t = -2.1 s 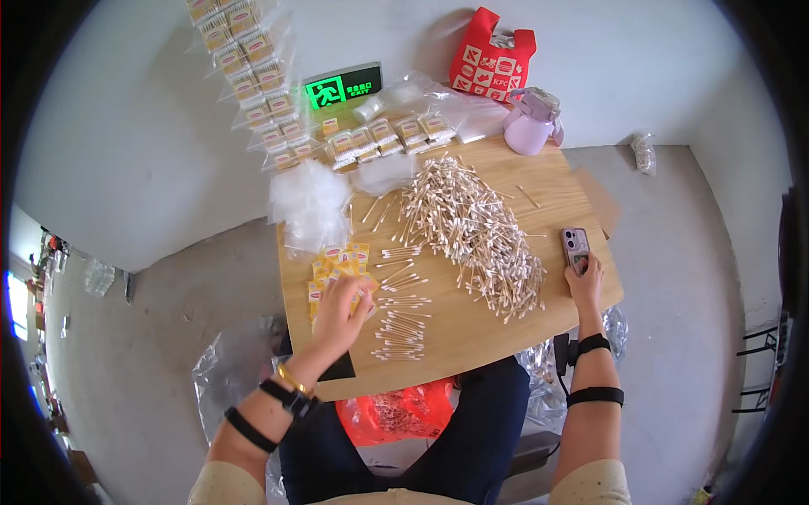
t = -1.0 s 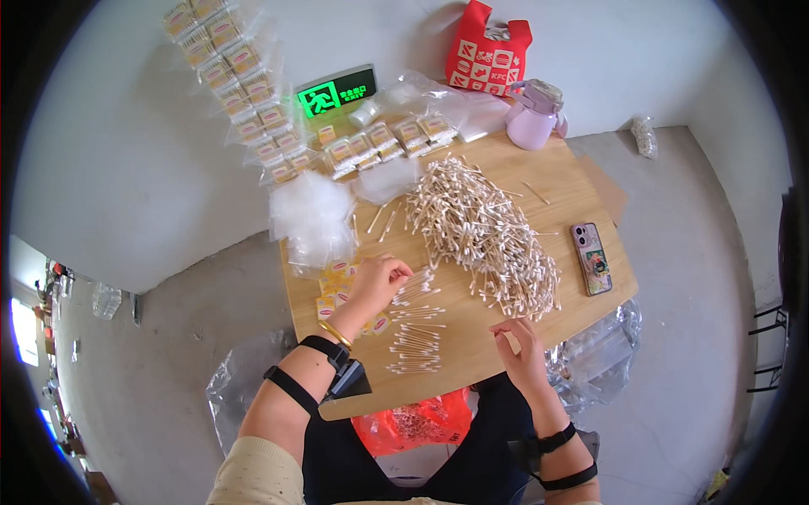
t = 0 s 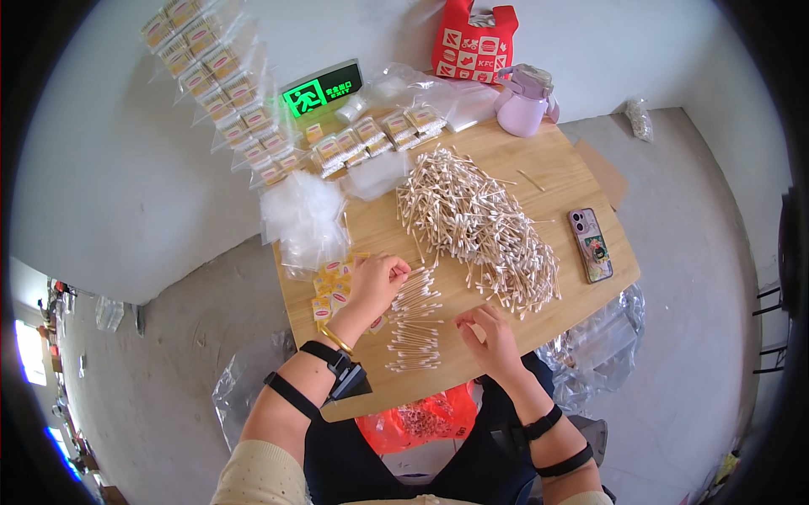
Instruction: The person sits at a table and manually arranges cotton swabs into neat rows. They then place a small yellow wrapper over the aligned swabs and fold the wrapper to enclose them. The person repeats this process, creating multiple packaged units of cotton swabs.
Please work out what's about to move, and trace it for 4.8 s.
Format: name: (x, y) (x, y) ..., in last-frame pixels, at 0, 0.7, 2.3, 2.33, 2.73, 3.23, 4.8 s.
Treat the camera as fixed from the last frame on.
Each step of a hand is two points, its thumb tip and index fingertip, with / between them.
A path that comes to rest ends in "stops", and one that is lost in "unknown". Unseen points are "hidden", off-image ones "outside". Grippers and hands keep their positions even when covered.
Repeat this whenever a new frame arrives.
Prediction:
left hand: (405, 276)/(404, 271) (433, 309)/(410, 267) (376, 243)/(361, 224) (378, 246)/(365, 227) (404, 287)/(404, 266) (408, 299)/(405, 266) (421, 303)/(405, 263)
right hand: (464, 329)/(459, 323) (433, 266)/(419, 253) (455, 259)/(451, 255) (455, 258)/(451, 255) (452, 255)/(449, 251) (421, 258)/(418, 252) (449, 246)/(449, 246)

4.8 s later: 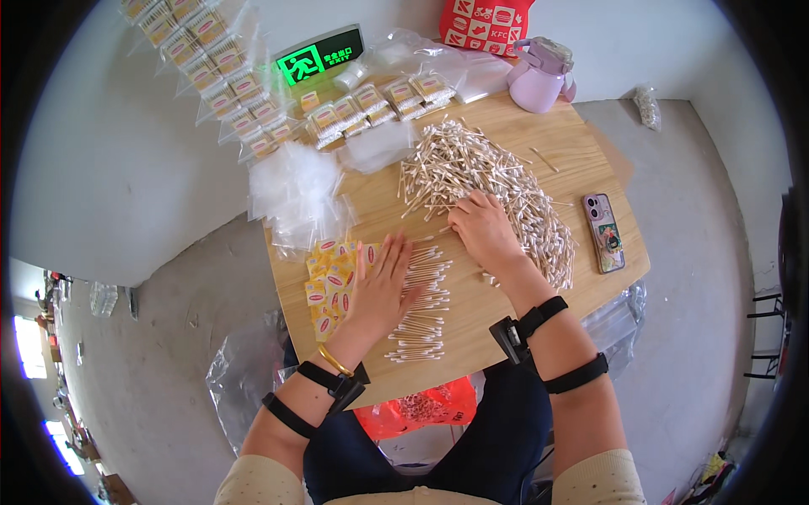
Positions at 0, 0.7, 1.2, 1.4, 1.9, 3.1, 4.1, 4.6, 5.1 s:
left hand: (424, 287)/(406, 243) (435, 275)/(418, 233) (426, 288)/(410, 246) (429, 290)/(412, 247) (437, 269)/(415, 223) (428, 279)/(415, 232) (432, 324)/(409, 272) (407, 270)/(386, 227) (409, 267)/(391, 225)
right hand: (455, 225)/(455, 226) (459, 226)/(452, 221) (444, 212)/(443, 209) (424, 228)/(423, 225) (454, 238)/(449, 225) (446, 235)/(440, 228) (464, 290)/(460, 264) (458, 277)/(459, 245) (427, 262)/(431, 228)

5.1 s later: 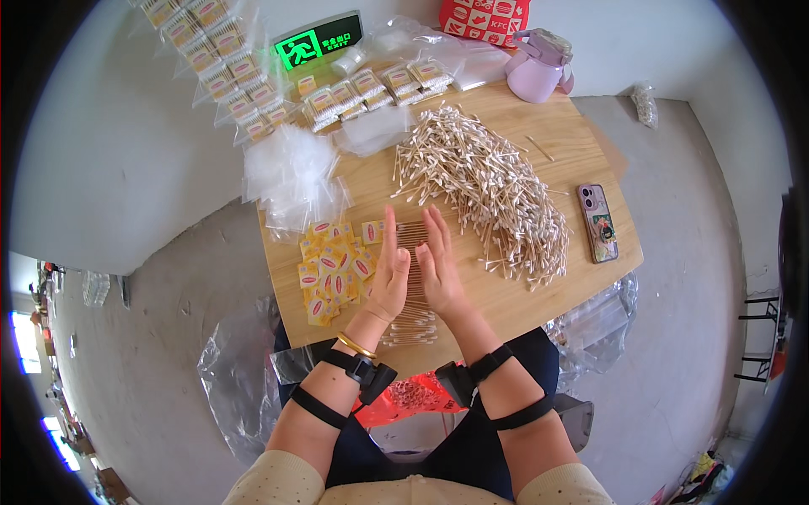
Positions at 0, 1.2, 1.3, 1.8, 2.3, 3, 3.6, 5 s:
row of cotton swabs: (412, 280) (413, 281) (414, 281) (417, 280) (419, 269) (430, 263) hidden hidden
left hand: (404, 249)/(387, 208) (389, 295)/(382, 240) (394, 309)/(384, 251) (423, 311)/(397, 256) (436, 334)/(420, 286) (405, 355)/(378, 307) (320, 402)/(287, 361) (309, 396)/(278, 371)
right hand: (422, 245)/(427, 211) (452, 264)/(446, 232) (451, 270)/(446, 239) (441, 271)/(436, 240) (463, 307)/(464, 290) (462, 261)/(461, 252) (384, 238)/(383, 244) (332, 255)/(332, 254)

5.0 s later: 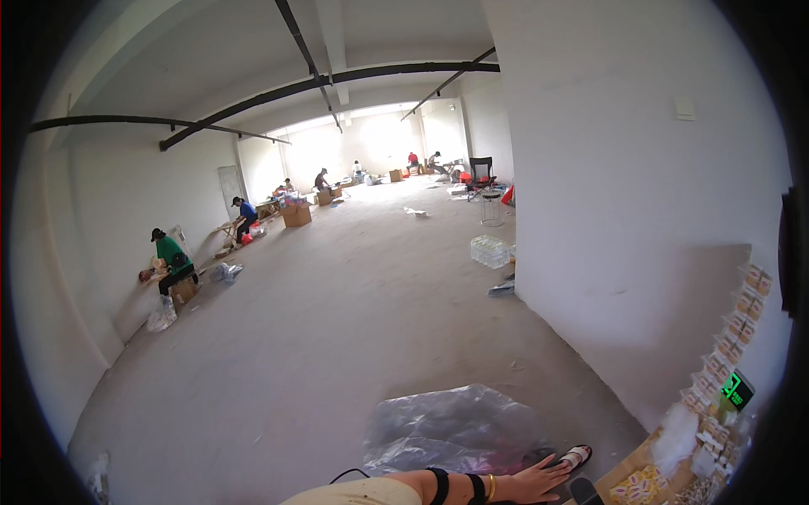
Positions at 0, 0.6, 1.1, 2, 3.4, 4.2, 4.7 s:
left hand: (553, 500)/(567, 476) (552, 500)/(564, 477) (562, 498)/(568, 482) outside outside stops
right hand: (654, 483)/(652, 483) (657, 486)/(657, 485) outside outside outside stops

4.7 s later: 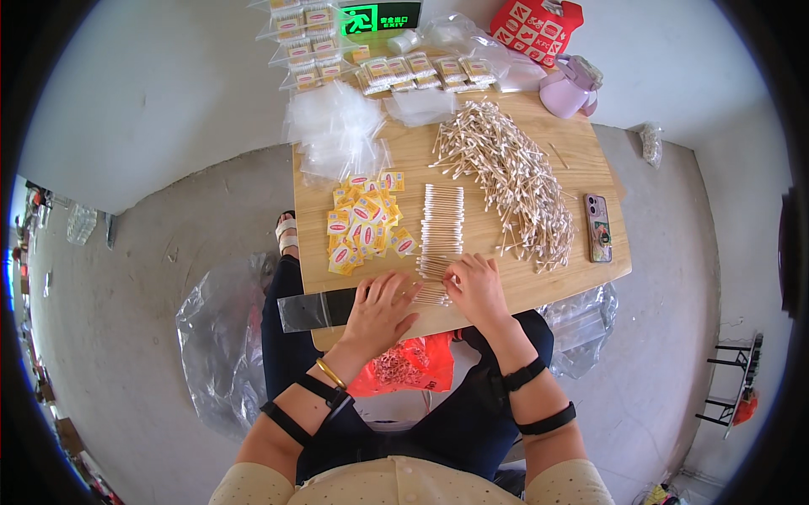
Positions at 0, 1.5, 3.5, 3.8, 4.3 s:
row of cotton swabs: (440, 242) (440, 242) (449, 229) (448, 229) (444, 234)
left hand: (414, 317)/(419, 284) (439, 295)/(424, 245) (472, 306)/(453, 249) (468, 296)/(456, 247) (460, 300)/(448, 258)
right hand: (449, 281)/(451, 280) (452, 260)/(461, 227) (480, 254)/(482, 236) (467, 258)/(468, 241) (470, 254)/(472, 247)

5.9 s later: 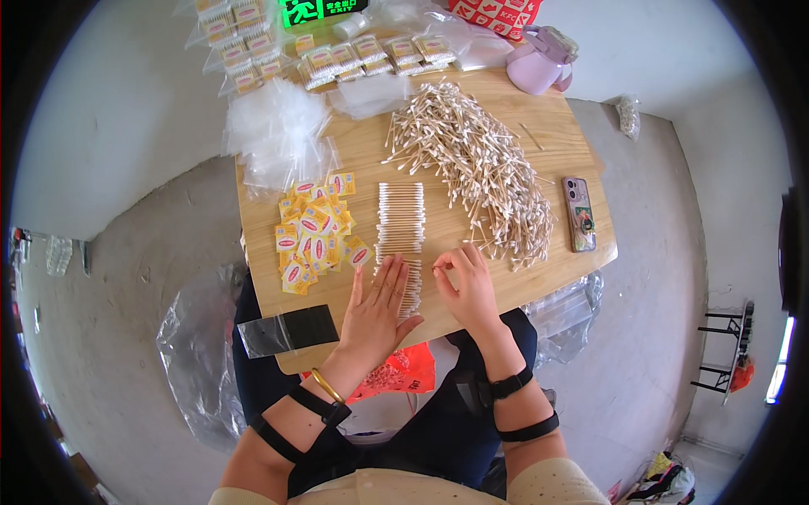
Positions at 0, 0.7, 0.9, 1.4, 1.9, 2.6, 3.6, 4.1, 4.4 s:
right hand: (438, 272)/(441, 268) (443, 297)/(442, 296) (442, 307)/(443, 304) (435, 326)/(434, 323) (408, 333)/(404, 315) (404, 327)/(395, 308) (405, 315)/(396, 296) (406, 308)/(397, 291) (407, 304)/(399, 287)

